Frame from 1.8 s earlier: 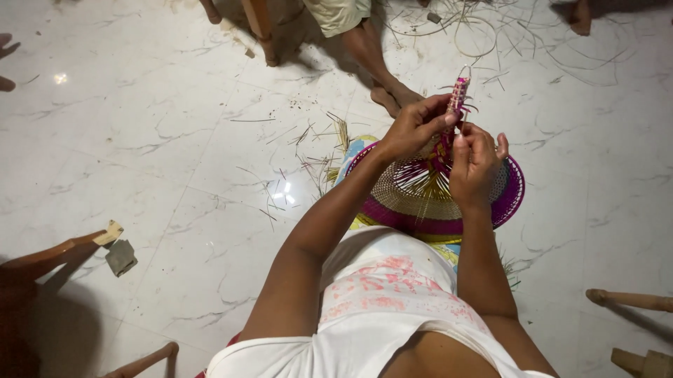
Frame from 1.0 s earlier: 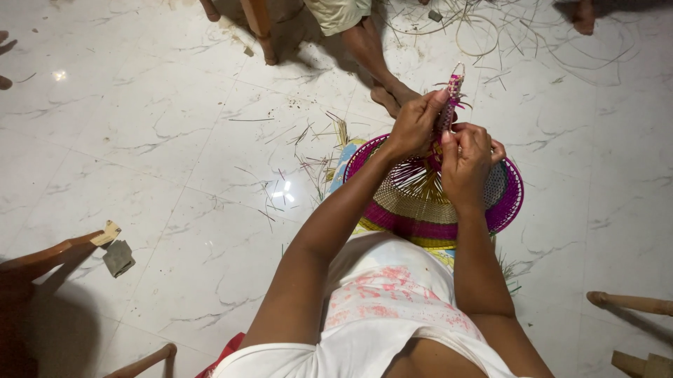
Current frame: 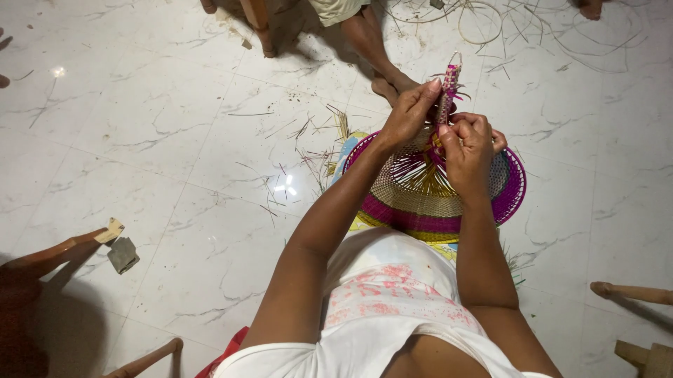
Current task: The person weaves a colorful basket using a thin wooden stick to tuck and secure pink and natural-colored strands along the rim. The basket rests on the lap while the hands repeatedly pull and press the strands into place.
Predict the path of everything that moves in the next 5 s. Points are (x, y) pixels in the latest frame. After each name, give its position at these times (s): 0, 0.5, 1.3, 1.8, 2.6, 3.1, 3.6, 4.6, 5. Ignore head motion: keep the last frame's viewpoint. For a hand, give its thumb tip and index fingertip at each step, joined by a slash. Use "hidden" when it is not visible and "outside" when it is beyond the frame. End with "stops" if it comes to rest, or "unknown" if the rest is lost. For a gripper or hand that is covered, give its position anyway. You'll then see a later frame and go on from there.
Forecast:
left hand: (440, 83)/(452, 96) (441, 86)/(451, 97) (439, 87)/(449, 103) (439, 88)/(450, 104) (440, 88)/(448, 104) (453, 95)/(448, 95) (481, 120)/(450, 90) (456, 92)/(457, 80) (467, 98)/(456, 102)
right hand: (440, 124)/(448, 141) (442, 124)/(451, 141) (443, 129)/(450, 151) (445, 127)/(452, 150) (447, 116)/(453, 132) (448, 124)/(456, 135) (453, 130)/(454, 143) (461, 120)/(466, 135) (461, 121)/(466, 131)

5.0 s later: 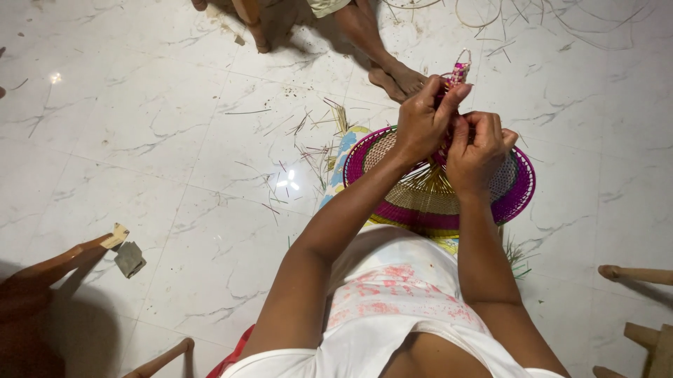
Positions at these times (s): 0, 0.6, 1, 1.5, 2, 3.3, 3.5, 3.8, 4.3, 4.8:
left hand: (463, 92)/(452, 95) (453, 96)/(464, 72) (466, 88)/(469, 84) (432, 83)/(440, 77) (467, 98)/(464, 91) (455, 106)/(458, 75) (468, 103)/(463, 86) (460, 100)/(461, 89) stops
right hand: (458, 115)/(464, 125) (471, 121)/(470, 134) (472, 127)/(473, 141) (475, 121)/(474, 135) (473, 118)/(474, 131) (464, 115)/(467, 122) (476, 109)/(487, 105) (481, 83)/(466, 90) (489, 83)/(487, 89) (470, 80)/(474, 84)

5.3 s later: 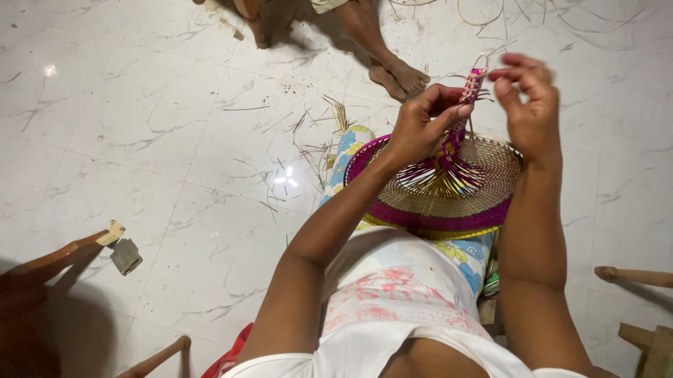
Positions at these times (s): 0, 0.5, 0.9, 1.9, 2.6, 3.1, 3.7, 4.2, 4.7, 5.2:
woven magenta and straw fan-shaped basket: (439, 177) (439, 178) (440, 177) (447, 179) (444, 175) (446, 177) (441, 176) (445, 182) (446, 189) (449, 187)
left hand: (467, 110)/(467, 97) (467, 111)/(467, 98) (466, 105)/(464, 93) (477, 120)/(478, 100) (474, 111)/(469, 93) (472, 116)/(474, 100) (468, 113)/(463, 92) (484, 129)/(476, 101) (480, 125)/(479, 118) (458, 140)/(450, 109)
right hand: (498, 79)/(491, 80) (483, 94)/(486, 97) (489, 85)/(489, 89) (469, 95)/(482, 87) (455, 148)/(470, 144) (465, 103)/(483, 110) (470, 117)/(483, 115) (480, 135)/(485, 139) (484, 149)/(487, 159) (494, 141)/(496, 151)

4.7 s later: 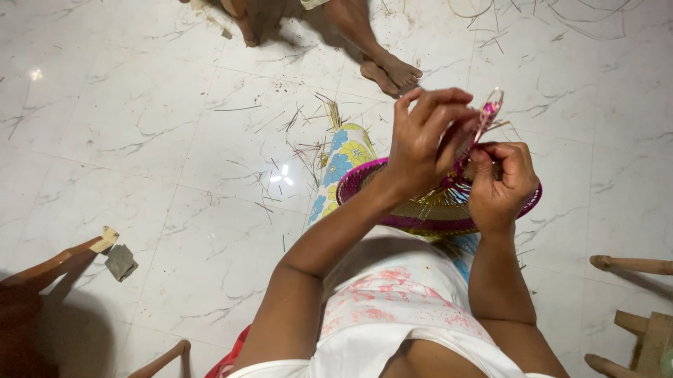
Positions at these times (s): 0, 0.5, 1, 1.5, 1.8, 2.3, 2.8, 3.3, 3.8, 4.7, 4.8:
woven magenta and straw fan-shaped basket: (441, 186) (444, 184) (442, 179) (443, 180) (445, 179) (452, 183) (449, 189) (451, 189) (455, 182) (451, 183) (448, 185)
left hand: (473, 121)/(472, 114) (451, 137)/(442, 105) (448, 140)/(445, 135) (453, 137)/(450, 132) (458, 136)/(455, 132) (466, 148)/(462, 143) (495, 149)/(496, 126) (514, 126)/(520, 115) (508, 145)/(508, 139) (544, 154)/(522, 127) (528, 129)/(522, 117)
right hand: (479, 145)/(482, 154) (489, 136)/(490, 146) (477, 126)/(480, 136) (488, 126)/(489, 136) (494, 125)/(497, 132) (500, 132)/(502, 142) (516, 150)/(521, 160) (518, 148)/(523, 159) (525, 135)/(526, 146) (532, 161)/(516, 136) (511, 146)/(507, 148)

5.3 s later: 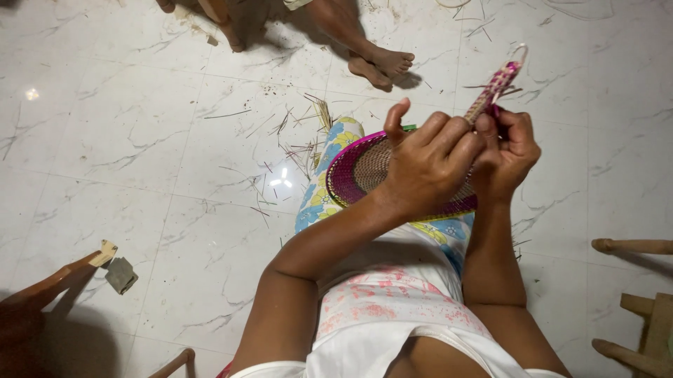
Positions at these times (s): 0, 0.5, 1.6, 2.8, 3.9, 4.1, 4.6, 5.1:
woven magenta and straw fan-shaped basket: (428, 169) (421, 175) (420, 176) (424, 167) (418, 177) (422, 172) (417, 180) (419, 183)
left hand: (471, 128)/(468, 148) (484, 123)/(479, 109) (480, 124)/(476, 124) (475, 162)/(479, 171) (444, 110)/(446, 116) (454, 147)/(457, 146) (470, 138)/(477, 111) (486, 149)/(502, 110)
right hand: (487, 114)/(488, 119) (487, 123)/(485, 138) (481, 130)/(476, 148) (476, 110)/(477, 120) (468, 135)/(473, 141) (479, 125)/(484, 124) (478, 137)/(480, 145) (485, 145)/(489, 149)

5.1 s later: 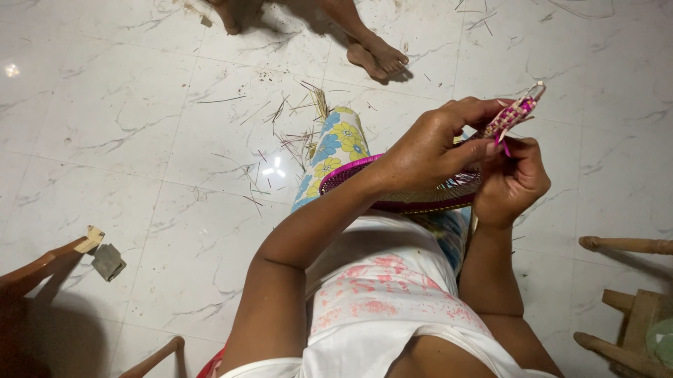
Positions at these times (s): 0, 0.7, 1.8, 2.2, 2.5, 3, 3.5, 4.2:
woven magenta and straw fan-shaped basket: (423, 177) (418, 176) (415, 178) (410, 172) (408, 168) (407, 158) (414, 156) (427, 134)
left hand: (495, 144)/(514, 105) (489, 131)/(497, 101) (497, 153)/(490, 103) (491, 121)/(492, 113) (474, 115)/(472, 110) (481, 145)/(477, 70) (481, 116)/(467, 74) (414, 17)/(423, 8)
right hand: (492, 140)/(495, 145) (481, 125)/(484, 142) (484, 140)/(488, 141) (472, 141)/(481, 143) (464, 131)/(473, 131) (465, 118)/(476, 136) (462, 124)/(465, 124) (572, 161)/(572, 163)

